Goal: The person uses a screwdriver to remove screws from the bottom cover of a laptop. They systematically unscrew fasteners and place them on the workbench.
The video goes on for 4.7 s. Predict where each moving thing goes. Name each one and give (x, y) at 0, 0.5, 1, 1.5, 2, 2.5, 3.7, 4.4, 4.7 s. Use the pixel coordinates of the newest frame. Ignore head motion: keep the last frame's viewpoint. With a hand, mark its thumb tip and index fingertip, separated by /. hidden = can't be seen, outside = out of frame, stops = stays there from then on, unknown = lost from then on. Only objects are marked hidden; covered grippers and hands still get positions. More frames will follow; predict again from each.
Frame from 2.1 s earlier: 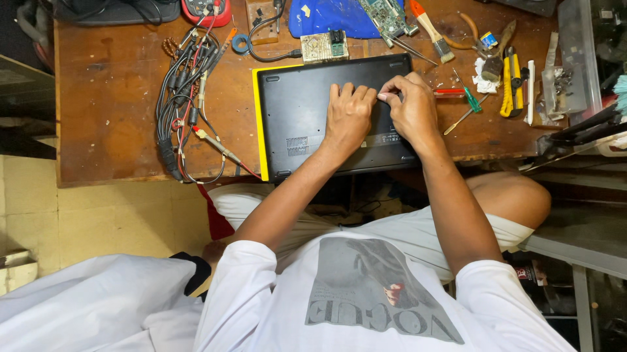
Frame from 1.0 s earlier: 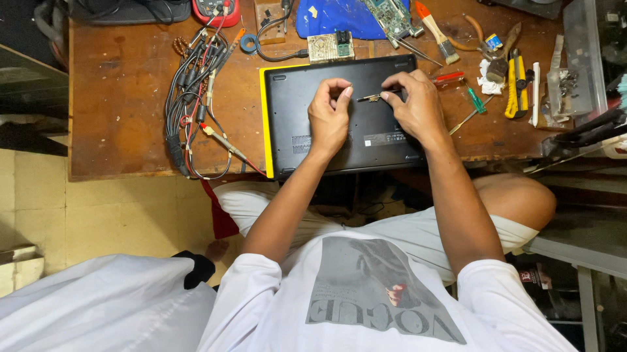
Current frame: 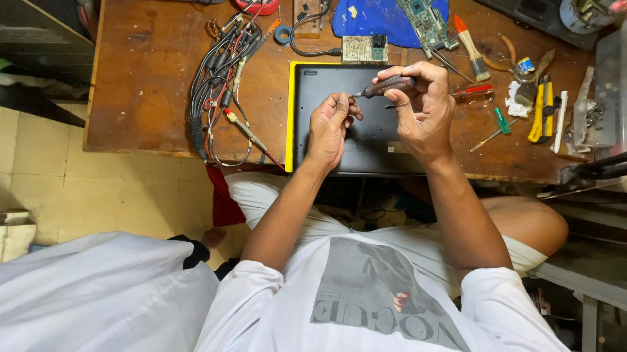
dark-handled precision screwdriver: (385, 86) (375, 90) (360, 110) (352, 115) (357, 119) (359, 117) (354, 118) (356, 112) (421, 100)
left hand: (345, 95)/(351, 103) (340, 100)/(345, 108) (328, 123)/(337, 107) (333, 126)/(346, 110) (347, 134)/(351, 111) (359, 133)/(357, 109) (344, 127)/(348, 128) (343, 128)/(354, 106) (351, 115)/(360, 100)
right hand: (392, 86)/(406, 74) (374, 91)/(387, 76) (350, 118)/(351, 97) (349, 125)/(346, 107) (344, 123)/(370, 118) (356, 116)/(373, 122) (348, 126)/(365, 118) (347, 115)/(366, 119) (423, 75)/(419, 80)

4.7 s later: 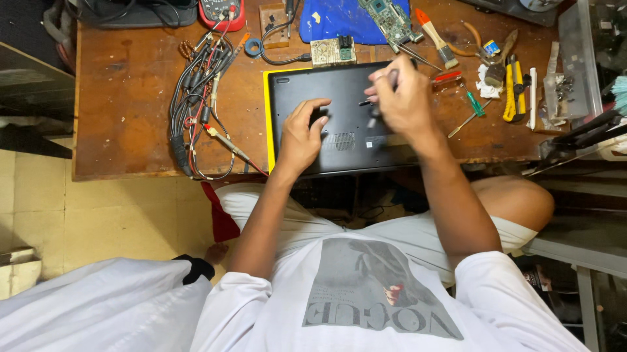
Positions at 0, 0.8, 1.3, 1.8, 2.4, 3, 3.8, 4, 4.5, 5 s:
red-handled long screwdriver: (433, 82) (402, 100) (401, 101) (397, 111) stops
dark-handled precision screwdriver: (384, 96) hidden hidden hidden (427, 82) (397, 84) (275, 97) (272, 99) (273, 91) (275, 90)
left hand: (322, 119)/(329, 103) (379, 101)/(380, 101) (378, 96)/(384, 97) (353, 82)/(359, 88) (360, 89)/(368, 93) (358, 95)/(363, 95) (272, 122)/(270, 116) (271, 122)/(270, 117) (276, 117)/(274, 117) (286, 124)/(262, 104)
right hand: (382, 72)/(379, 78) (408, 98)/(409, 98) (408, 100)/(410, 102) (400, 108)/(402, 107) (434, 76)/(439, 67) (393, 83)/(406, 74) (268, 107)/(263, 91) (266, 108)/(260, 92) (267, 98)/(266, 86) (268, 100)/(267, 86)

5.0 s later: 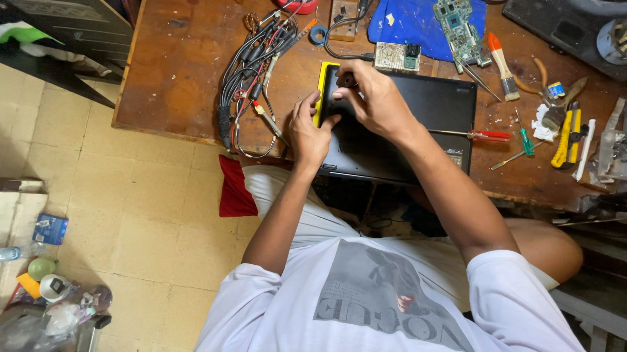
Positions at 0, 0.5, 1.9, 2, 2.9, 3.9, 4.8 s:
red-handled long screwdriver: (454, 133) (454, 133) (454, 133) (454, 133) (454, 133) (479, 120) (453, 121)
dark-handled precision screwdriver: (346, 82) (333, 90) (326, 94) (329, 87) (332, 87) hidden hidden
left hand: (336, 117)/(318, 92) (340, 121)/(321, 98) (329, 105)/(326, 114) (338, 107)/(326, 103) (325, 100)/(323, 108) (418, 130)/(418, 125) (430, 113)/(432, 120)
right hand: (336, 90)/(340, 77) (326, 99)/(325, 82) (315, 98)/(327, 88) (324, 88)/(336, 85) (324, 93)/(336, 82) (440, 122)/(435, 121) (453, 121)/(450, 122)

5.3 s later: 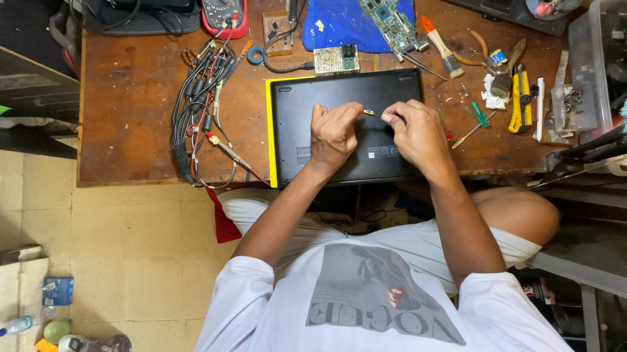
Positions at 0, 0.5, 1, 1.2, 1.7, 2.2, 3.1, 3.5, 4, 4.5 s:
red-handled long screwdriver: (386, 117) (417, 99) (431, 107) stops
dark-handled precision screwdriver: hidden hidden (426, 100) (416, 102) (410, 99) (443, 60) (433, 55) (434, 54) (436, 53) (428, 47)
left hand: (357, 110)/(365, 115) (341, 98)/(340, 98) (365, 103)/(369, 98) (363, 100)/(371, 100) (369, 102)/(373, 102) (358, 104)/(356, 89) (357, 111)/(360, 102) stops
right hand: (386, 115)/(385, 118) (416, 95)/(413, 96) (429, 95)/(434, 84) (418, 103)/(429, 93) (407, 100)/(418, 90) (436, 52)/(443, 48) (403, 46)/(447, 52) (424, 30)/(452, 73) (424, 32)/(449, 44) (427, 39)/(449, 14)

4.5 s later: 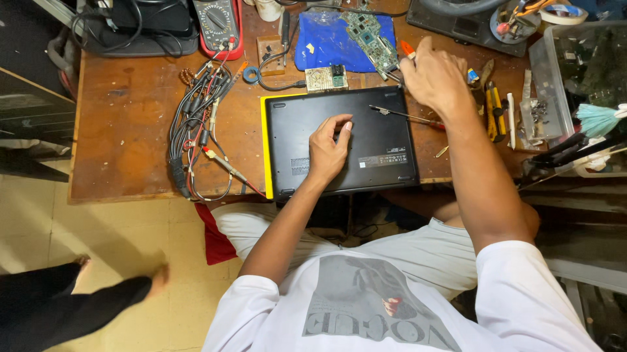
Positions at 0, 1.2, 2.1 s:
right hand: (409, 59)/(426, 38) (409, 59)/(423, 52) (402, 53)/(422, 86)

